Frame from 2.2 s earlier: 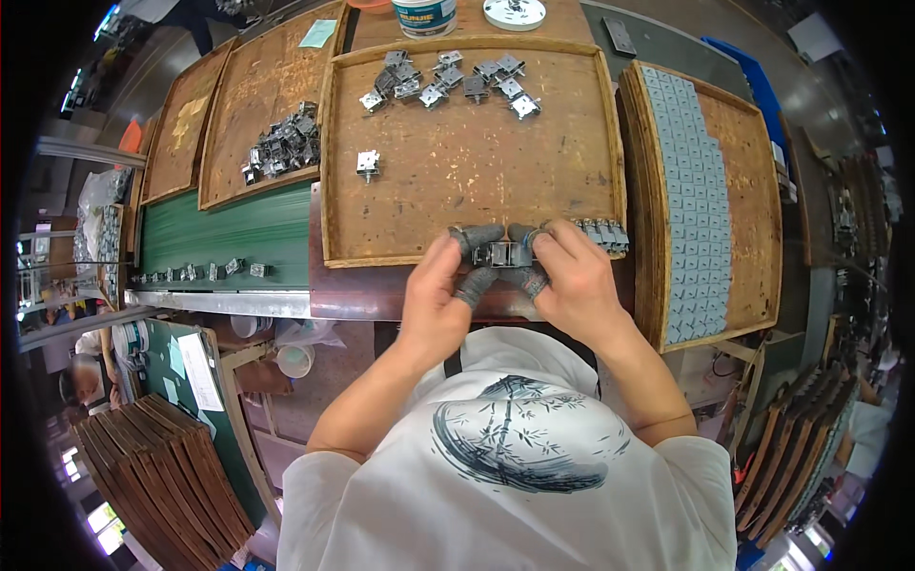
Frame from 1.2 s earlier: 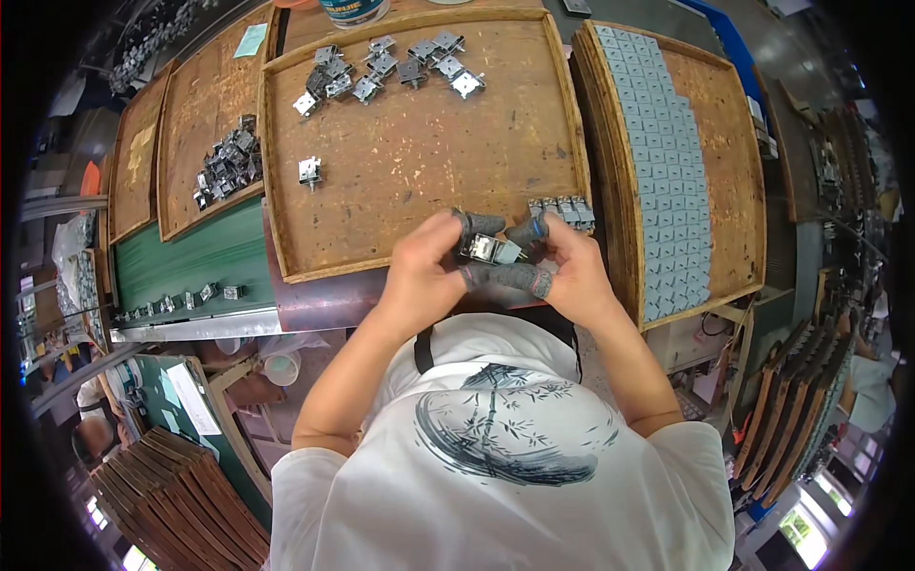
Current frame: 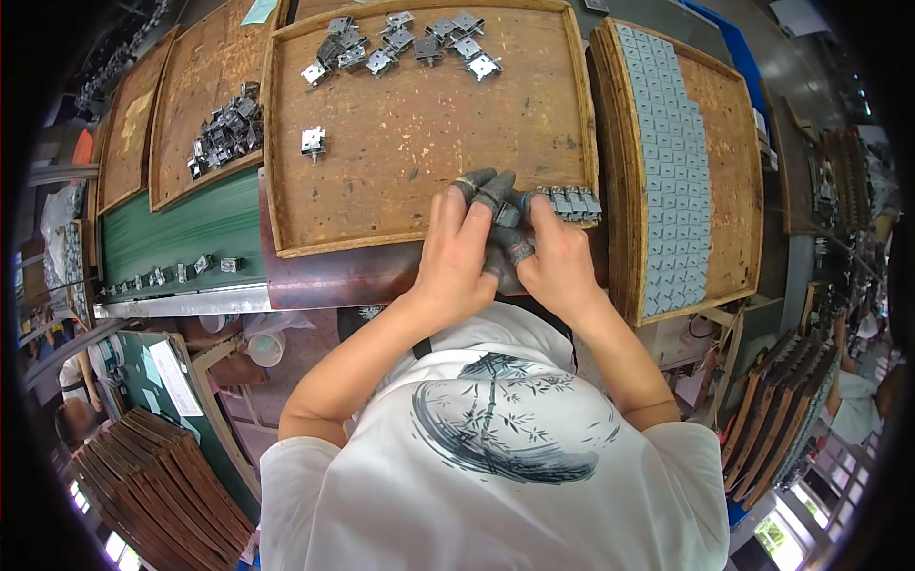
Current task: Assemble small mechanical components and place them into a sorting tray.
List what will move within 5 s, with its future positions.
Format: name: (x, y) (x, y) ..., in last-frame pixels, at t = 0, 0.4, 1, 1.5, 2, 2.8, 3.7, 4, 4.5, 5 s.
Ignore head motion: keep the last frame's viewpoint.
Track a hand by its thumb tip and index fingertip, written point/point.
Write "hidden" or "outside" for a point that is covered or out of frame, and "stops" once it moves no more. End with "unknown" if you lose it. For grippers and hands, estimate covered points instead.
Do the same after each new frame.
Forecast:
metal mechanism: (497, 210) (503, 233) (510, 235) (483, 214) (494, 218) (527, 222) (527, 195) stops
gray square cover: (510, 216) (517, 242) (523, 251) (521, 233) (517, 224) (541, 230) (529, 208) stops
metal mechanism: (313, 141) (313, 141) (313, 141) (313, 141) (313, 141) (313, 141) (314, 144) (329, 138) (300, 163) (412, 197)
gray square cover: hidden hidden hidden hidden hidden hidden hidden hidden (708, 114) (582, 157)
left hand: (478, 250)/(499, 194) (507, 265)/(522, 200) (523, 270)/(532, 201) (478, 240)/(493, 195) (476, 251)/(505, 199) (515, 250)/(537, 201) (327, 160)/(305, 149) (326, 154)/(314, 137) (313, 165)/(301, 150) (416, 212)/(413, 186)
right hand: (513, 233)/(524, 209) (495, 261)/(509, 231) (499, 281)/(532, 250) (524, 258)/(532, 226) (528, 243)/(538, 227) (544, 241)/(556, 226) (692, 97)/(693, 103) (708, 106)/(702, 108) (712, 114)/(710, 108) (576, 149)/(575, 135)

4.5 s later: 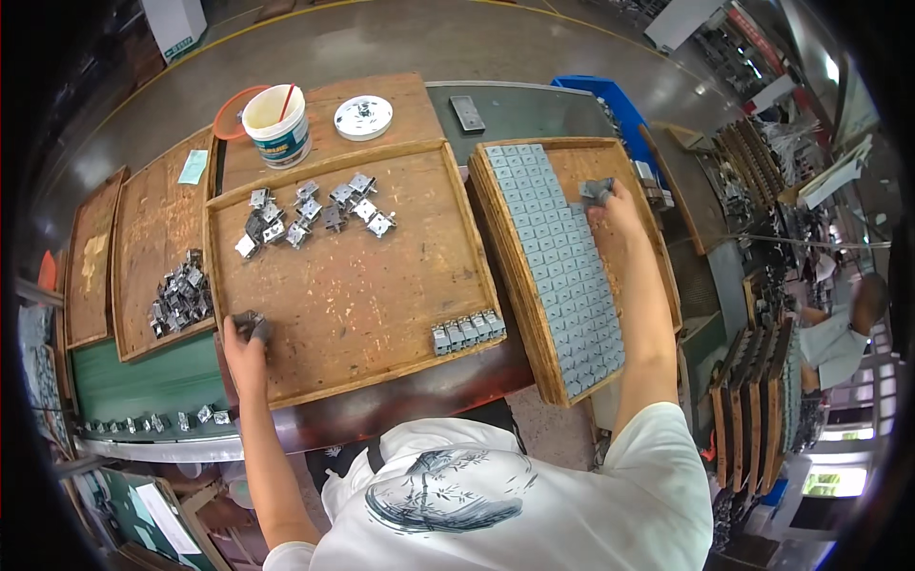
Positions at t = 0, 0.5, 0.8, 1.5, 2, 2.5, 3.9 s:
metal mechanism: (247, 327) (342, 358) (345, 393) (387, 376) (422, 385) (414, 336) hidden
gray square cover: (590, 190) (478, 283) (408, 360) (406, 371) (436, 387) (417, 347) hidden
gray square cover: hidden hidden hidden hidden hidden (585, 206) (391, 381)
left hand: (259, 328)/(246, 314) (350, 366)/(343, 344) (360, 397)/(346, 366) (398, 411)/(379, 358) (436, 409)/(419, 359) (410, 359)/(414, 329) (348, 405)/(331, 374)
right hand: (593, 188)/(591, 184) (468, 280)/(467, 267) (400, 374)/(395, 349) (419, 378)/(416, 366) (420, 406)/(428, 381) (588, 208)/(589, 205) (400, 394)/(398, 369)

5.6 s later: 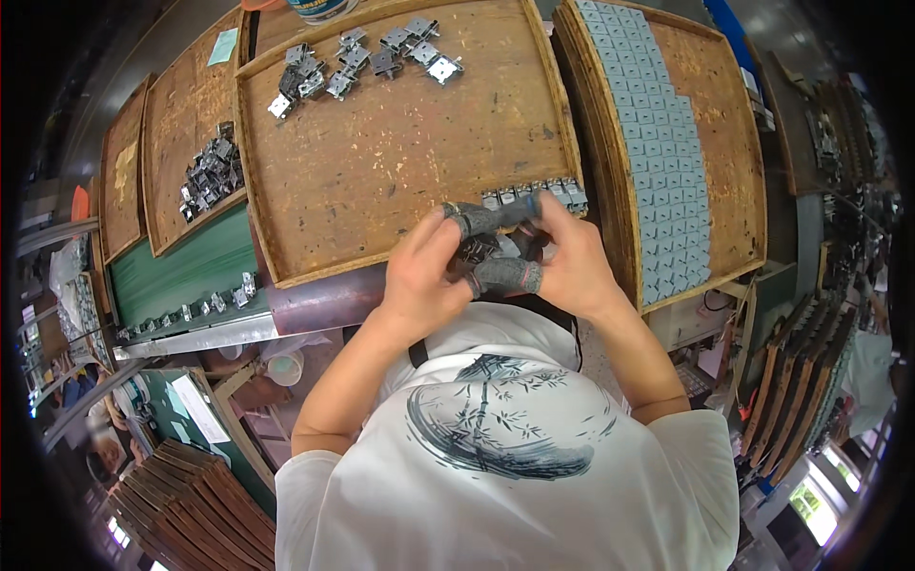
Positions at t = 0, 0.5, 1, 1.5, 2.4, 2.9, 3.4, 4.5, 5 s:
metal mechanism: (479, 248) (471, 239) (476, 239) (486, 228) (438, 193) (437, 198) (472, 201) stops
gray square cover: (506, 248) (503, 248) (501, 249) (499, 234) (445, 204) (440, 211) (476, 215) stops
metal mechanism: hidden hidden hidden hidden hidden hidden hidden (419, 260) (442, 237)
gray square cover: hidden hidden hidden hidden hidden (682, 94) (716, 107) (444, 255) (457, 240)
left hand: (482, 268)/(480, 221) (462, 258)/(474, 224) (457, 259)/(480, 222) (485, 260)/(489, 204) (434, 210)/(432, 173) (434, 223)/(444, 189) (271, 252)/(253, 241) (425, 278)/(424, 233) (455, 272)/(440, 207)
right hand: (490, 275)/(509, 241) (517, 269)/(515, 235) (514, 269)/(527, 241) (509, 249)/(519, 234) (693, 122)/(694, 120) (680, 92)/(675, 93) (718, 105)/(714, 87) (472, 261)/(474, 241) (475, 250)/(479, 235)

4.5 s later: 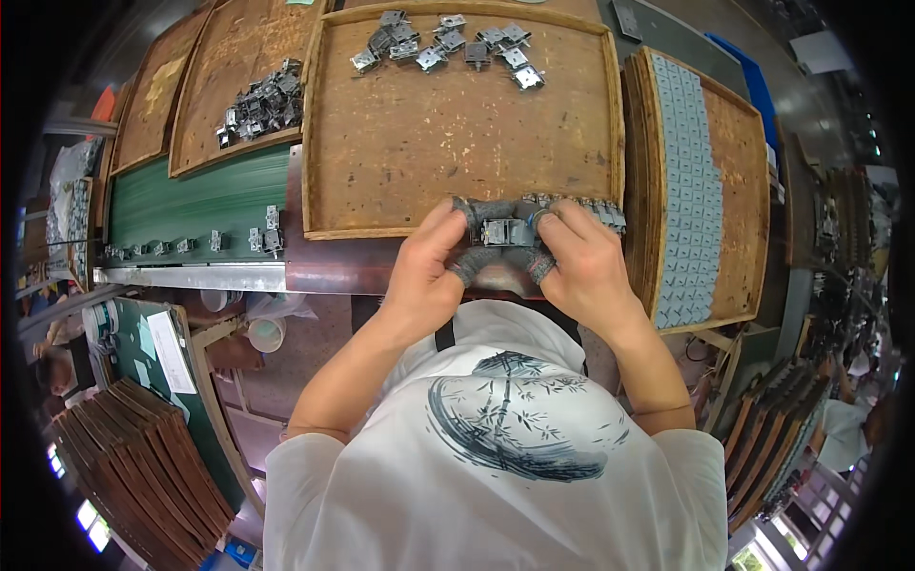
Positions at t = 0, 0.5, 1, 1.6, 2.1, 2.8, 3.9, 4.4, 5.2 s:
metal mechanism: (496, 231) (512, 219) (542, 250) (506, 201) stops
gray square cover: (520, 233) (526, 226) (552, 259) (507, 212) stops
metal mechanism: hidden hidden hidden hidden (264, 224) (330, 203) (533, 219) (545, 253) (539, 241)
gray square cover: hidden hidden hidden (716, 171) (747, 164) (598, 170) (546, 225) (554, 262) (555, 237)
left hand: (486, 254)/(498, 211) (504, 259)/(510, 194) (516, 277)/(538, 219) (482, 223)/(499, 190) (264, 221)/(256, 210) (318, 209)/(323, 169) (513, 262)/(521, 202) (545, 285)/(556, 217) (532, 274)/(545, 207)
right hand: (534, 248)/(544, 229) (530, 242)/(539, 229) (527, 269)/(542, 243) (711, 164)/(708, 161) (741, 163)/(744, 160) (598, 166)/(596, 148) (543, 242)/(555, 227) (527, 279)/(545, 260) (523, 279)/(537, 242)

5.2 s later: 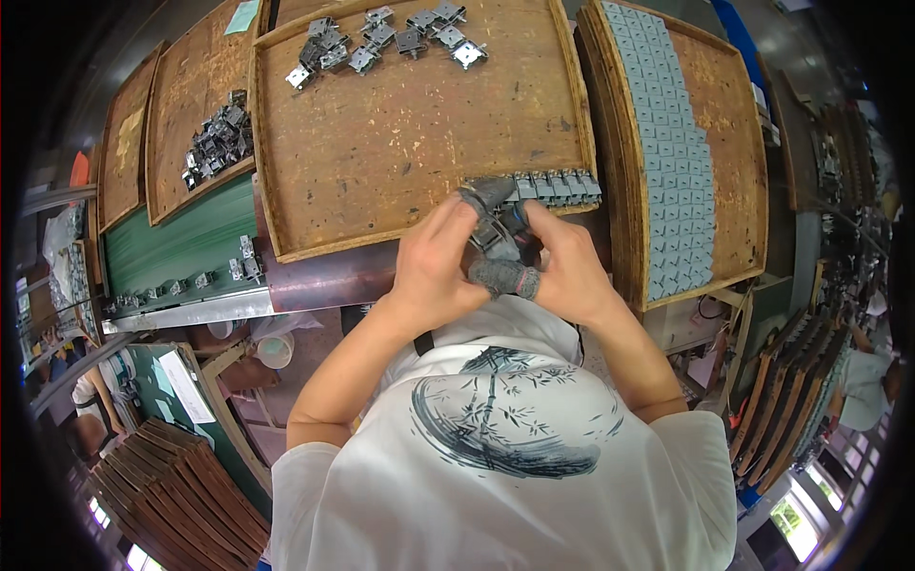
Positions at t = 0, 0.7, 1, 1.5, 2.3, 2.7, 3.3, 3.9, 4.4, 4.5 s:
metal mechanism: (489, 233) (502, 251) (450, 225) (432, 191) (449, 190) stops
gray square cover: (508, 224) (512, 260) (459, 241) (436, 201) (451, 203) stops
metal mechanism: hidden hidden hidden hidden (216, 276) (266, 228) (399, 255) (439, 273) (402, 189) (408, 185)
gray square cover: hidden hidden hidden (709, 134) (719, 116) (531, 157) (428, 247) (452, 279) (409, 203) (412, 198)
left hand: (498, 263)/(496, 191) (505, 282)/(515, 206) (450, 245)/(450, 186) (422, 210)/(435, 176) (224, 263)/(217, 262) (287, 233)/(270, 205) (412, 271)/(401, 226) (457, 296)/(441, 229) (406, 215)/(408, 170) (410, 213)/(417, 171)
right hand: (486, 272)/(499, 228) (491, 280)/(495, 253) (562, 224)/(561, 213) (706, 124)/(700, 129) (726, 116)/(722, 102) (525, 150)/(524, 126) (446, 251)/(439, 227) (437, 294)/(454, 268) (667, 147)/(652, 144) (721, 138)/(717, 132)

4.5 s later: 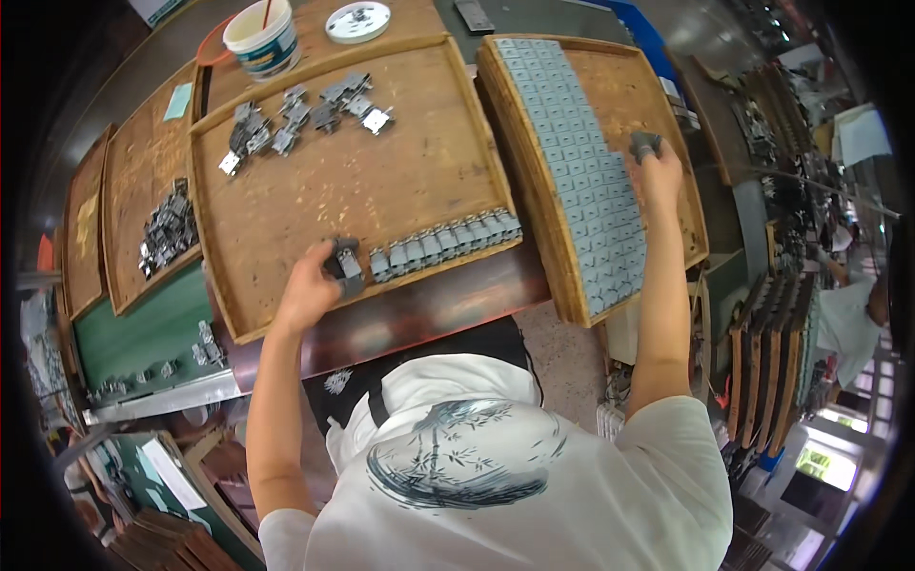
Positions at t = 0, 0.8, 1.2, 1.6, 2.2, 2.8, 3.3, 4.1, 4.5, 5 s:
metal mechanism: (345, 257) (368, 259) (368, 259) (368, 259) (368, 259) (368, 259) (368, 259) (368, 259) (368, 259) hidden
gray square cover: (350, 268) (373, 270) (373, 270) (373, 270) (373, 270) (373, 270) (373, 270) (373, 270) (373, 270) hidden
metal mechanism: hidden (202, 352) (185, 344) (281, 330) (354, 302) (402, 322) (344, 255) (348, 263) (348, 263) hidden
gray square cover: hidden (659, 128) (525, 174) (333, 302) (368, 301) (415, 327) (349, 267) (352, 275) (352, 275) hidden
metal mechanism: hidden hidden hidden hidden hidden hidden hidden (210, 315) (291, 288) (358, 304)
gray square cover: hidden hidden hidden hidden hidden hidden hidden (575, 152) (420, 247) (403, 289)
left hand: (352, 282)/(352, 242) (212, 353)/(200, 347) (201, 340)/(188, 311) (317, 329)/(299, 287) (383, 314)/(359, 282) (416, 349)/(399, 323) (330, 279)/(338, 245) (214, 331)/(202, 320) (276, 310)/(271, 265) (366, 326)/(351, 283)
right hand: (635, 141)/(631, 136) (653, 125)/(653, 116) (523, 170)/(518, 149) (361, 299)/(356, 270) (402, 281)/(395, 265) (423, 341)/(431, 311) (630, 166)/(629, 165) (577, 155)/(571, 134) (413, 255)/(406, 226) (411, 302)/(413, 273)

